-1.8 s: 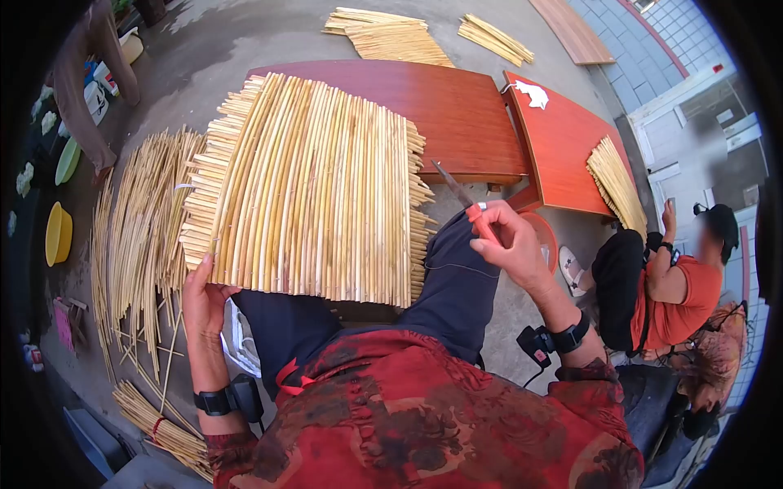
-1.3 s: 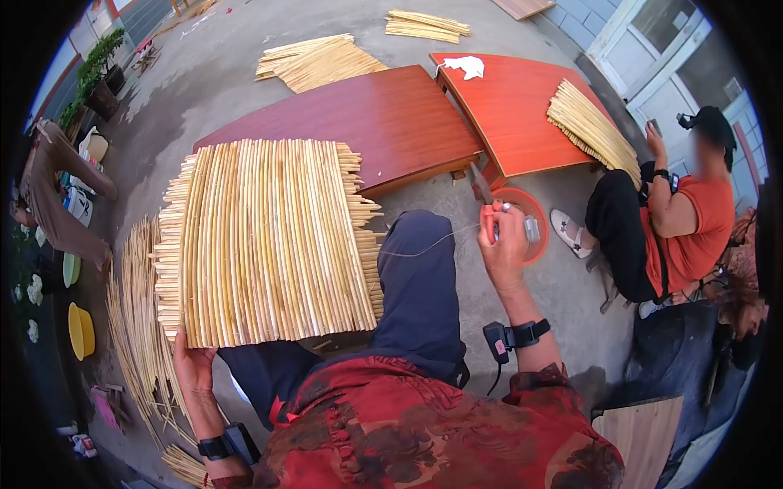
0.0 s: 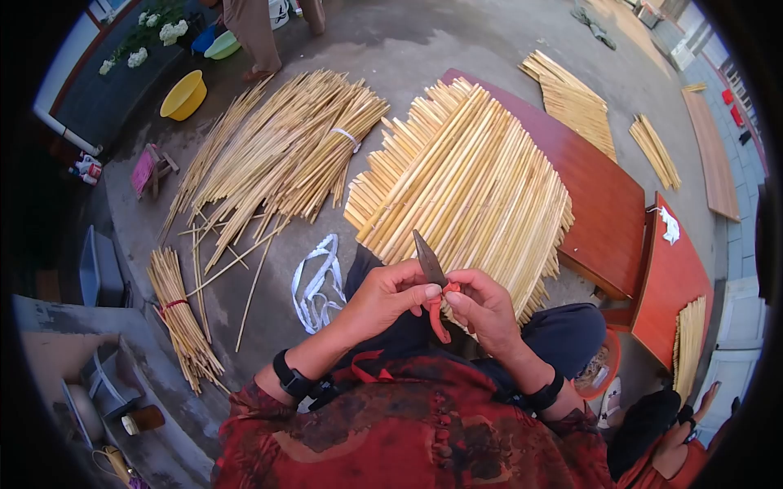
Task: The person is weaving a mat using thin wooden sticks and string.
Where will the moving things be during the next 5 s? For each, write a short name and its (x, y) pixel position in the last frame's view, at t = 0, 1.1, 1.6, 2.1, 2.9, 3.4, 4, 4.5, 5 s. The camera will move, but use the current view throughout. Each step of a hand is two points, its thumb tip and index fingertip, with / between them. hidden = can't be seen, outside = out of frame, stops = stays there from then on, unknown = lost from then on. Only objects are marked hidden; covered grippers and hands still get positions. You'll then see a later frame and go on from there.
red-handled pliers: (438, 285) (443, 287) (442, 283) (456, 247) (431, 230) (431, 229) (425, 226) (423, 227) (421, 231)
left hand: (435, 292)/(443, 280) (436, 277)/(434, 278) (427, 271)/(438, 270) (332, 240)/(345, 240) (359, 229)/(378, 232) (360, 230)/(378, 233) (365, 228)/(380, 228) (379, 228)/(387, 228) (378, 230)/(384, 227)
right hand: (450, 298)/(447, 280) (453, 305)/(437, 301) (450, 306)/(441, 298) (458, 269)/(459, 257) (432, 252)/(440, 235) (429, 252)/(435, 221) (428, 244)/(425, 212) (426, 239)/(423, 216) (423, 241)/(420, 221)

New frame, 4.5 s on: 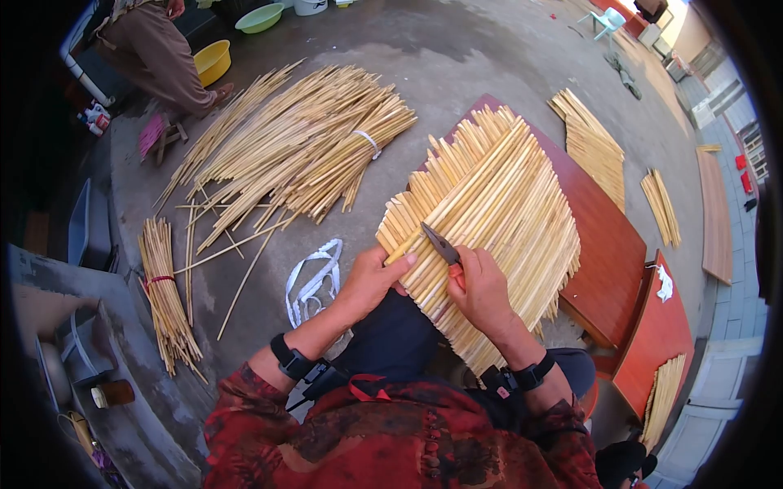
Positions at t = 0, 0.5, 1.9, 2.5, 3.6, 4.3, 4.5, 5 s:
red-handled pliers: (455, 260) (453, 264) (508, 288) (585, 375) hidden hidden hidden hidden
needle with string: hidden hidden (489, 238) (418, 248) (453, 267) (445, 232) (446, 196) (626, 167)
left hand: (413, 255)/(417, 254) (409, 255)/(412, 251) (441, 264)/(451, 228) (414, 225)/(420, 225) (461, 271)/(466, 262) (405, 234)/(386, 195) (414, 242)/(412, 217) (413, 249)/(414, 226)
right hand: (455, 273)/(459, 249) (452, 275)/(455, 253) (492, 303)/(500, 276) (569, 378)/(577, 377) (606, 327)/(606, 326) (486, 223)/(477, 220) (471, 200)/(467, 203) (595, 182)/(591, 179)

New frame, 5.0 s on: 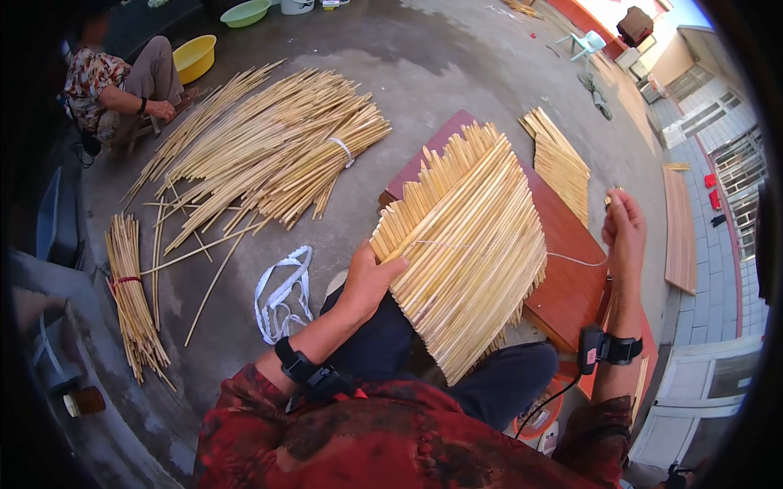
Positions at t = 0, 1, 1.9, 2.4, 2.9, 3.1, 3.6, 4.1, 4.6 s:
woven stick mat: (465, 242) (463, 243) (457, 243) (446, 255) (450, 251) (452, 249) (433, 244) (440, 239) (436, 247)
needle with string: (608, 196) (455, 223) (483, 193) (512, 294) (472, 339) (475, 334) (433, 335) (428, 310) (425, 321)
left hand: (403, 263)/(403, 240) (408, 252)/(408, 235) (404, 254)/(404, 237) (378, 220)/(389, 235) (405, 236)/(406, 237) (410, 257)/(412, 252) (352, 264)/(356, 259) (396, 265)/(397, 258) (399, 284)/(395, 275)
right hand: (580, 207)/(575, 204) (460, 216)/(454, 212) (490, 205)/(475, 205) (521, 301)/(518, 294) (475, 352)/(469, 344) (479, 339)/(475, 335) (443, 342)/(444, 334) (434, 316)/(433, 312) (435, 331)/(432, 325)

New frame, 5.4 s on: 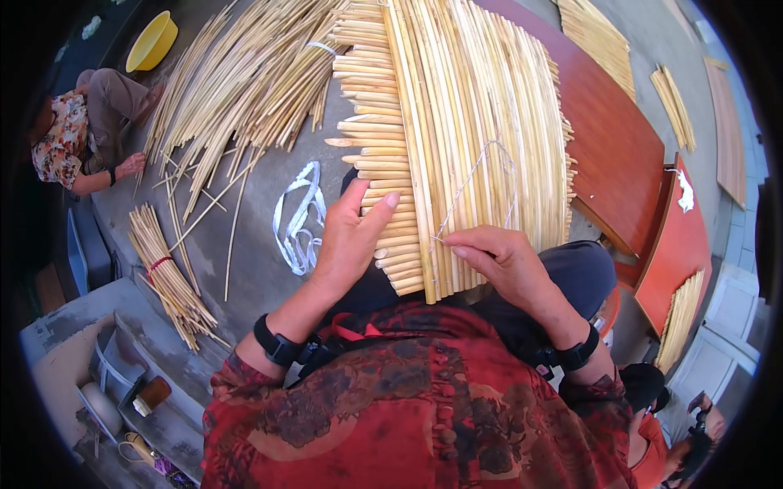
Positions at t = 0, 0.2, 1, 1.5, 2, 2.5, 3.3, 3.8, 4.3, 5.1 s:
woven stick mat: (455, 134) (456, 131) (455, 134) (454, 132) (453, 126) (563, 104) (577, 69) (471, 130) (464, 148) (464, 144)
needle with string: (440, 240) (441, 239) (445, 249) (460, 237) (471, 225) hidden hidden (496, 224) (464, 236) (456, 250)
left hand: (396, 198)/(397, 182) (397, 197)/(397, 179) (399, 200)/(399, 179) (401, 201)/(401, 180) (409, 200)/(409, 176) (653, 188)/(622, 169) (649, 213)/(620, 161) (431, 250)/(444, 188) (417, 231)/(417, 212) (416, 235)/(413, 205)
right hand: (458, 254)/(450, 243) (459, 251)/(451, 242) (463, 253)/(461, 245) (477, 238)/(476, 227) (485, 237)/(483, 231) (680, 216)/(666, 214) (679, 206)/(665, 201) (510, 232)/(505, 229) (478, 246)/(478, 239) (479, 264)/(462, 248)

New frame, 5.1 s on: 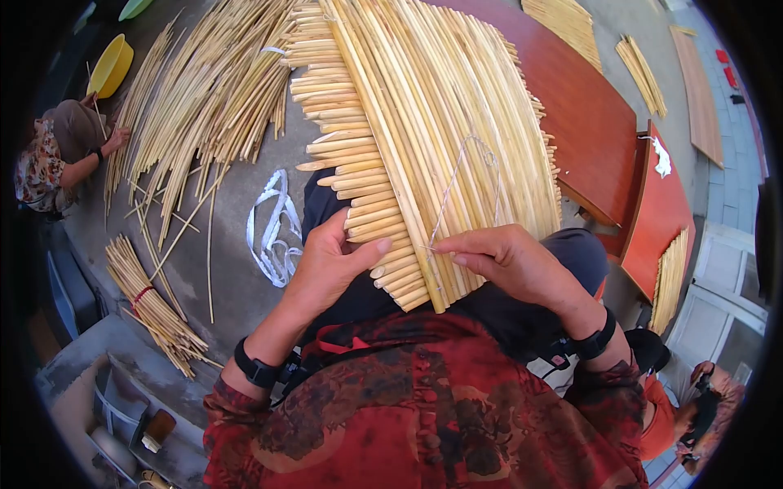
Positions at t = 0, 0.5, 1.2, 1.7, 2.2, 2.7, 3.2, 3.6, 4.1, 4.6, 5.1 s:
woven stick mat: (428, 137) (427, 136) (425, 136) (422, 134) (423, 132) (420, 122) (402, 129) (400, 123) (401, 121) stops
needle with string: (433, 249) (437, 248) (439, 247) (437, 245) (442, 244) (461, 239) (453, 233) (448, 232) (451, 229) (445, 226) (452, 224)
right hand: (459, 261)/(439, 246) (461, 260)/(436, 245) (461, 256)/(440, 247) (460, 253)/(437, 245) (470, 252)/(461, 245) (502, 253)/(494, 246) (494, 252)/(487, 242) (489, 251)/(479, 240) (491, 249)/(479, 237) (482, 247)/(472, 233) (486, 238)/(467, 224)

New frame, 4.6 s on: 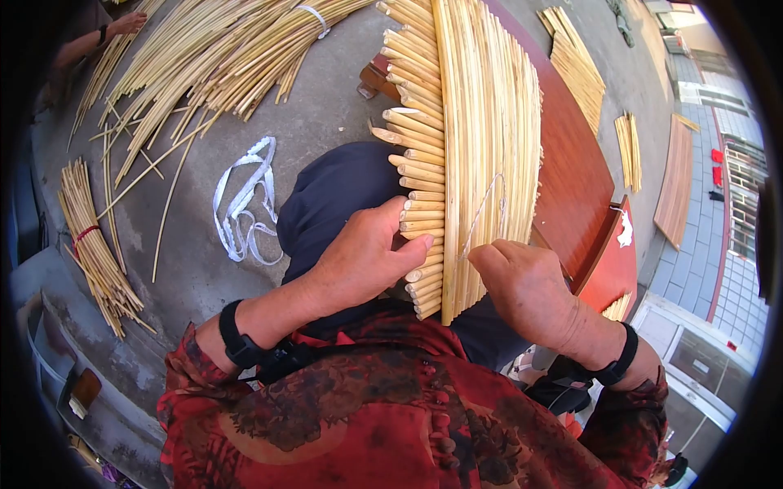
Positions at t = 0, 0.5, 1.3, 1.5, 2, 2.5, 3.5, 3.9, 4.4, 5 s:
woven stick mat: (462, 147) (467, 146) (477, 147) (478, 143) (474, 137) (470, 138) (479, 138) (550, 166) (682, 312) (699, 346)
needle with string: (466, 254) (471, 254) (472, 247) (473, 249) (471, 243) (469, 243) (480, 236) (556, 277) (651, 336) (734, 318)
left hand: (429, 238)/(427, 227) (434, 239)/(427, 228) (442, 233)/(434, 226) (443, 236)/(436, 229) (441, 230)/(436, 223) (438, 226)/(435, 220) (441, 221)/(439, 212) (521, 247)/(509, 240) (651, 284)/(739, 282) (696, 359)/(687, 303)
right hand: (494, 281)/(492, 268) (497, 273)/(486, 258) (494, 266)/(493, 252) (497, 270)/(495, 257) (497, 261)/(494, 249) (491, 264)/(490, 247) (502, 255)/(508, 224) (492, 311)/(538, 280) (662, 355)/(685, 346) unknown

